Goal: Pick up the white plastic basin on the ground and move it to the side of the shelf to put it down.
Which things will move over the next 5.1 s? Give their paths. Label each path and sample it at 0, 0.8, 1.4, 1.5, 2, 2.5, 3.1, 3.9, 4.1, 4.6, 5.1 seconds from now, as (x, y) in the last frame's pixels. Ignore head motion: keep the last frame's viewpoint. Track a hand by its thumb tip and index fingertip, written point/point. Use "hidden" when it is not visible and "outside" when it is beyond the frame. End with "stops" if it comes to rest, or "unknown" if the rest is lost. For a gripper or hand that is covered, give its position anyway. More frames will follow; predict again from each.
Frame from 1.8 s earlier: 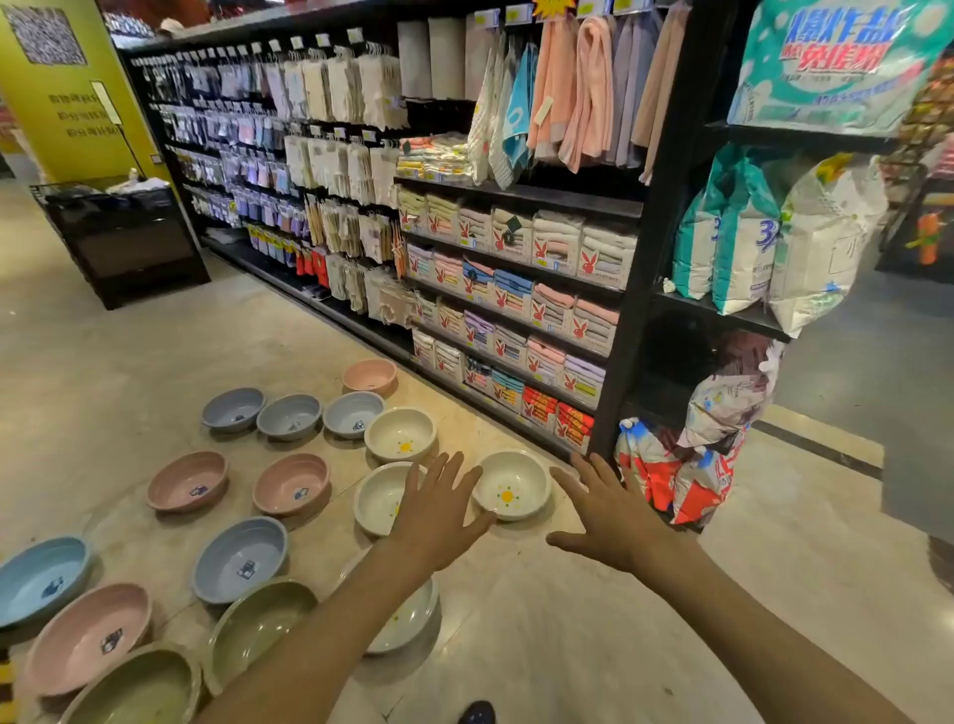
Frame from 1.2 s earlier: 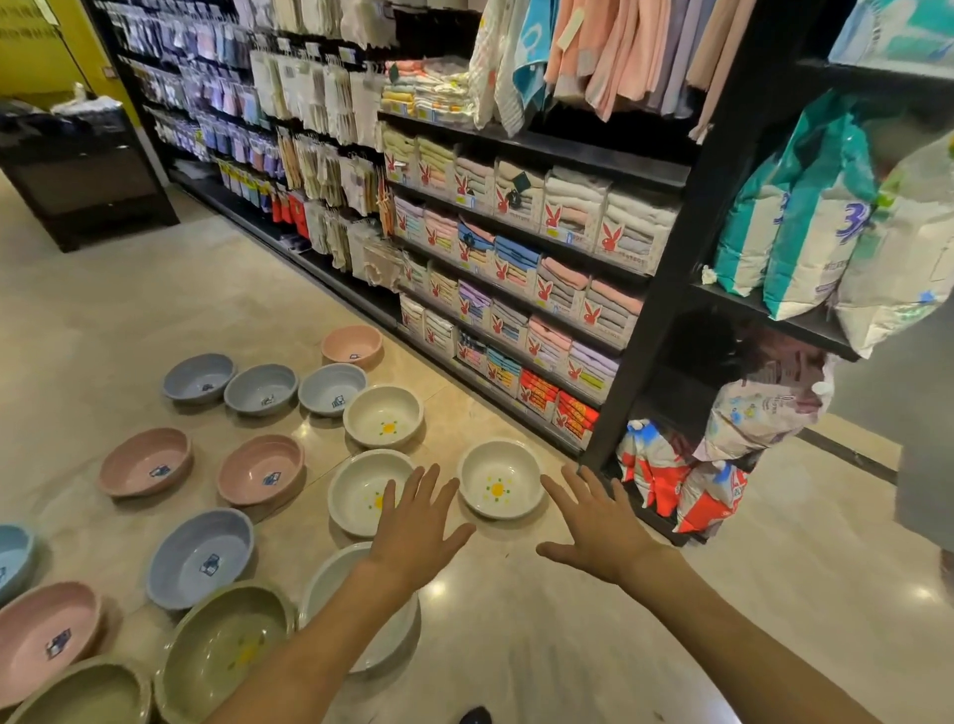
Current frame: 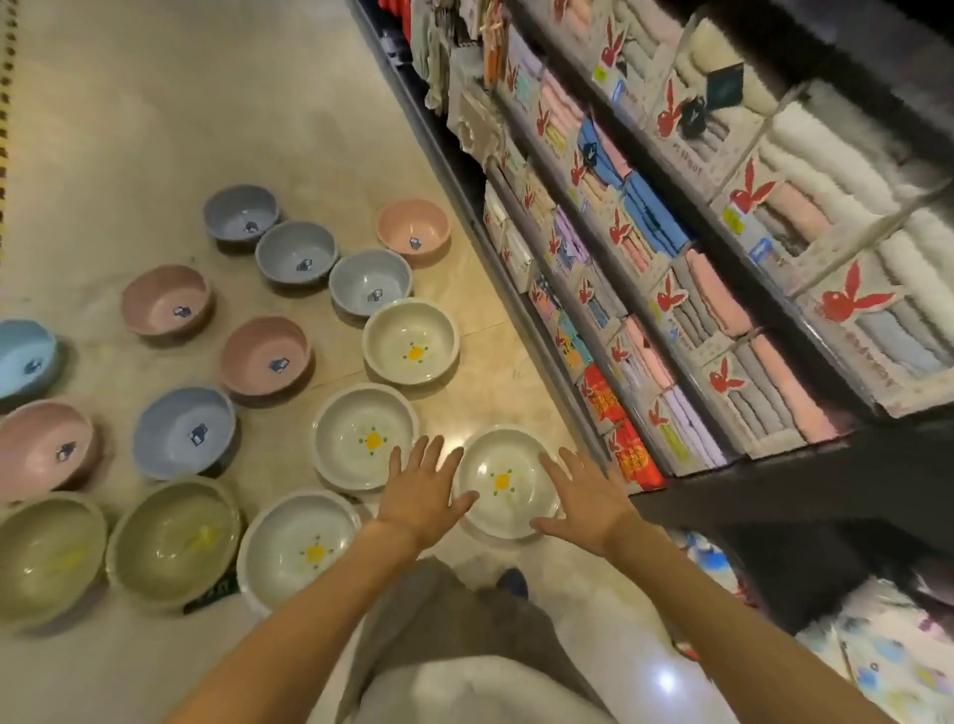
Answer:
white basin with yellow flower print: (505, 481) (505, 481) (506, 477) (506, 478) (479, 401) (419, 340) (420, 329) (411, 336) (413, 340) (406, 330) (362, 355)
left hand: (479, 485)/(458, 440) (483, 438)/(465, 437) (468, 475)/(449, 464) (469, 476)/(453, 463) (430, 404)/(416, 386) (369, 362)/(345, 345) (384, 352)/(363, 345) (379, 336)/(358, 346) (377, 360)/(357, 345) (368, 362)/(347, 350) (341, 399)/(307, 398)
right hand: (531, 516)/(543, 450) (528, 436)/(538, 426) (534, 467)/(554, 460) (540, 475)/(553, 462) (521, 394)/(523, 372) (457, 316)/(458, 297) (448, 299)/(447, 286) (441, 316)/(447, 303) (445, 321)/(444, 308) (427, 304)/(428, 292) (374, 314)/(368, 305)

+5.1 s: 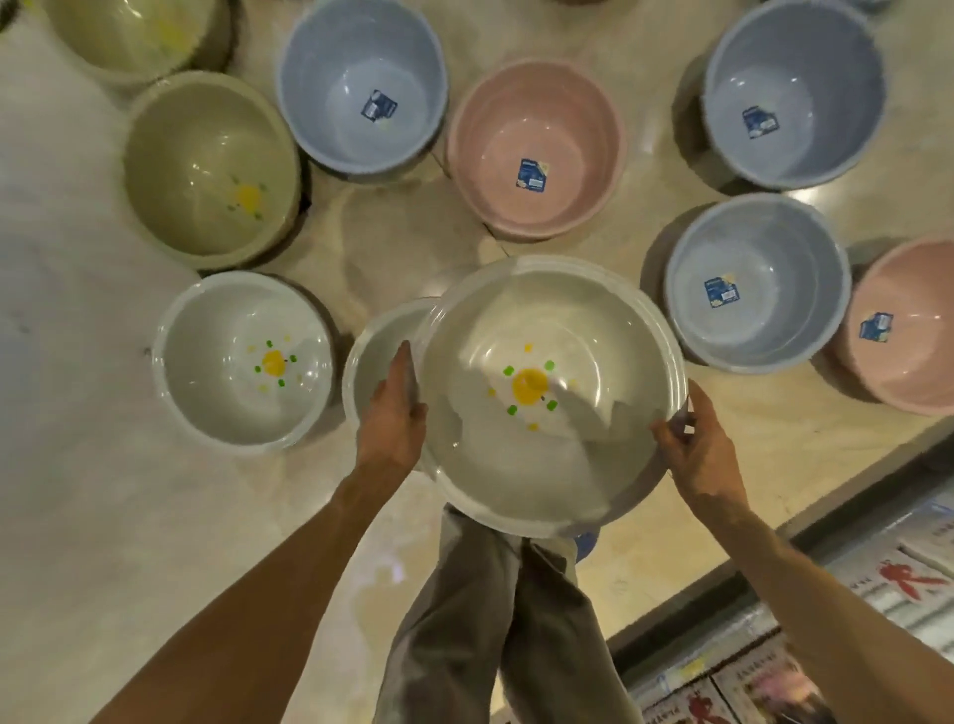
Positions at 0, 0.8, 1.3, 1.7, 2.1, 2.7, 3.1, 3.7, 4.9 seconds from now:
white basin with yellow flower print: (549, 396) (421, 396) (426, 388) (423, 391) (362, 435) (149, 471) (132, 407) (197, 356) (68, 319)
left hand: (424, 405)/(406, 337) (365, 467)/(323, 449) (386, 460)/(342, 449) (382, 461)/(338, 453) (310, 525)/(265, 515) (73, 587)/(7, 573) (44, 487)/(3, 472) (128, 399)/(98, 383) outside
right hand: (650, 414)/(676, 378) (483, 342)/(471, 312) (490, 338)/(478, 311) (482, 339)/(472, 308) (425, 360)/(404, 327) (228, 370)/(212, 322) (208, 329)/(219, 288) (275, 322)/(283, 291) (171, 289)/(186, 257)

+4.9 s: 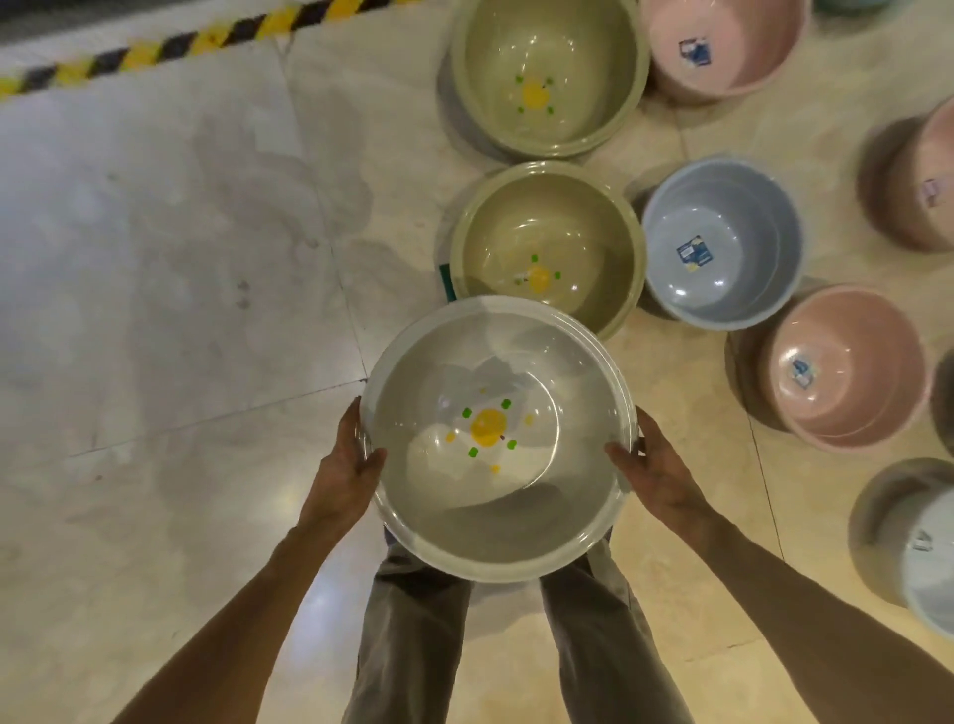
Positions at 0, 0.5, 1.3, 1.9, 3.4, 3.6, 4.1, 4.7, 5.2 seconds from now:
white basin with yellow flower print: (496, 437) (516, 344) (536, 300) (534, 296) (535, 104) (544, 105) (534, 110) (539, 103) (542, 98)
left hand: (404, 436)/(368, 391) (415, 297)/(390, 236) (473, 229)/(461, 190) (480, 232)/(468, 197) outside outside outside outside outside
right hand: (603, 443)/(613, 408) (643, 353)/(665, 323) (650, 262)/(662, 249) (628, 283)/(641, 266) (674, 11)/(683, 19) outside (642, 53)/(653, 48) (629, 63)/(661, 52) (671, 1)/outside

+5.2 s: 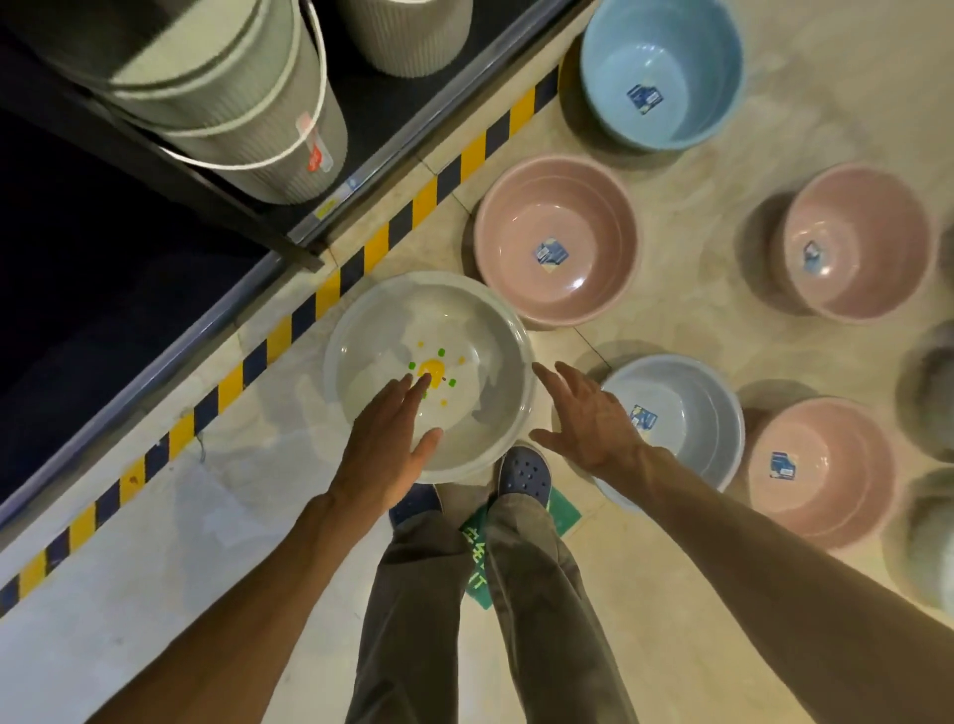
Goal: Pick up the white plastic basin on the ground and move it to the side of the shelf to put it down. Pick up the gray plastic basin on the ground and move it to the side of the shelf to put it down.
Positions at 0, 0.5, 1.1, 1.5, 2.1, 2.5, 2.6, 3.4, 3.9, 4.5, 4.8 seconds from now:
left hand: (442, 431)/(424, 373) (565, 497)/(538, 388) unknown
right hand: (529, 433)/(540, 358) (674, 509)/(731, 386) unknown

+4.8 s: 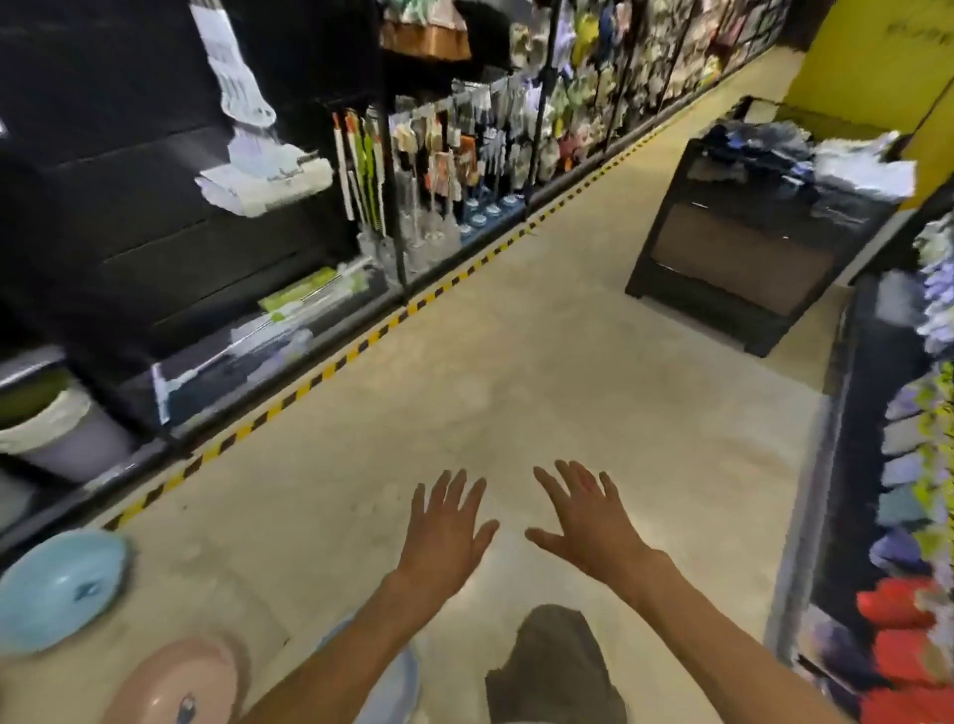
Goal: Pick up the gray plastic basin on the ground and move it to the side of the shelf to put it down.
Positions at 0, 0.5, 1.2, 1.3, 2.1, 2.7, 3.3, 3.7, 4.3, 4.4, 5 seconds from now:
gray-blue plastic basin: (376, 675) (376, 675) (376, 675) (376, 675) (376, 675) (376, 675) (376, 675) (358, 686) (232, 701) (205, 696) (137, 693)
left hand: (500, 516)/(483, 479) (329, 355)/(311, 379) (105, 430)/(77, 481) (84, 445)/(61, 496) (135, 506)/(161, 542) (304, 582)/(336, 604) (380, 631)/(404, 640) (390, 638)/(413, 662) (273, 700)/outside (246, 701)/outside outside
right hand: (524, 525)/(538, 462) (374, 352)/(356, 321) (151, 377)/(123, 386) (122, 380)/(82, 392) (54, 474)/(5, 538) (208, 611)/(191, 680) (305, 678)/outside (296, 704)/outside (171, 684)/(148, 719) (148, 677)/(126, 703) (89, 666)/(69, 681)

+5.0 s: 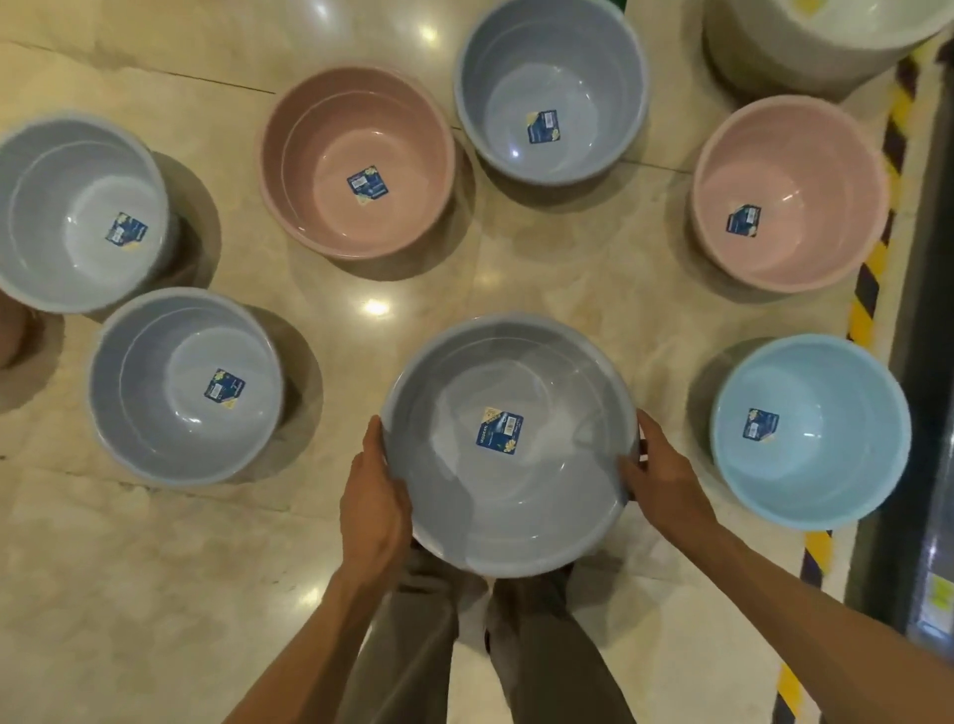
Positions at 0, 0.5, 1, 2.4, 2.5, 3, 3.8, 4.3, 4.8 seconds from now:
gray-blue plastic basin: (510, 445) (497, 412) (453, 411) (40, 398) (74, 387) (167, 381) outside outside outside
left hand: (404, 450)/(387, 417) (412, 417)/(396, 387) (362, 426)/(336, 399) outside (19, 487)/outside (119, 456)/(85, 450) outside outside outside
right hand: (612, 445)/(626, 403) (577, 426)/(588, 399) (549, 413)/(556, 376) (119, 317)/(62, 278) (151, 316)/(85, 283) (221, 330)/(213, 308) outside outside (57, 129)/(70, 108)

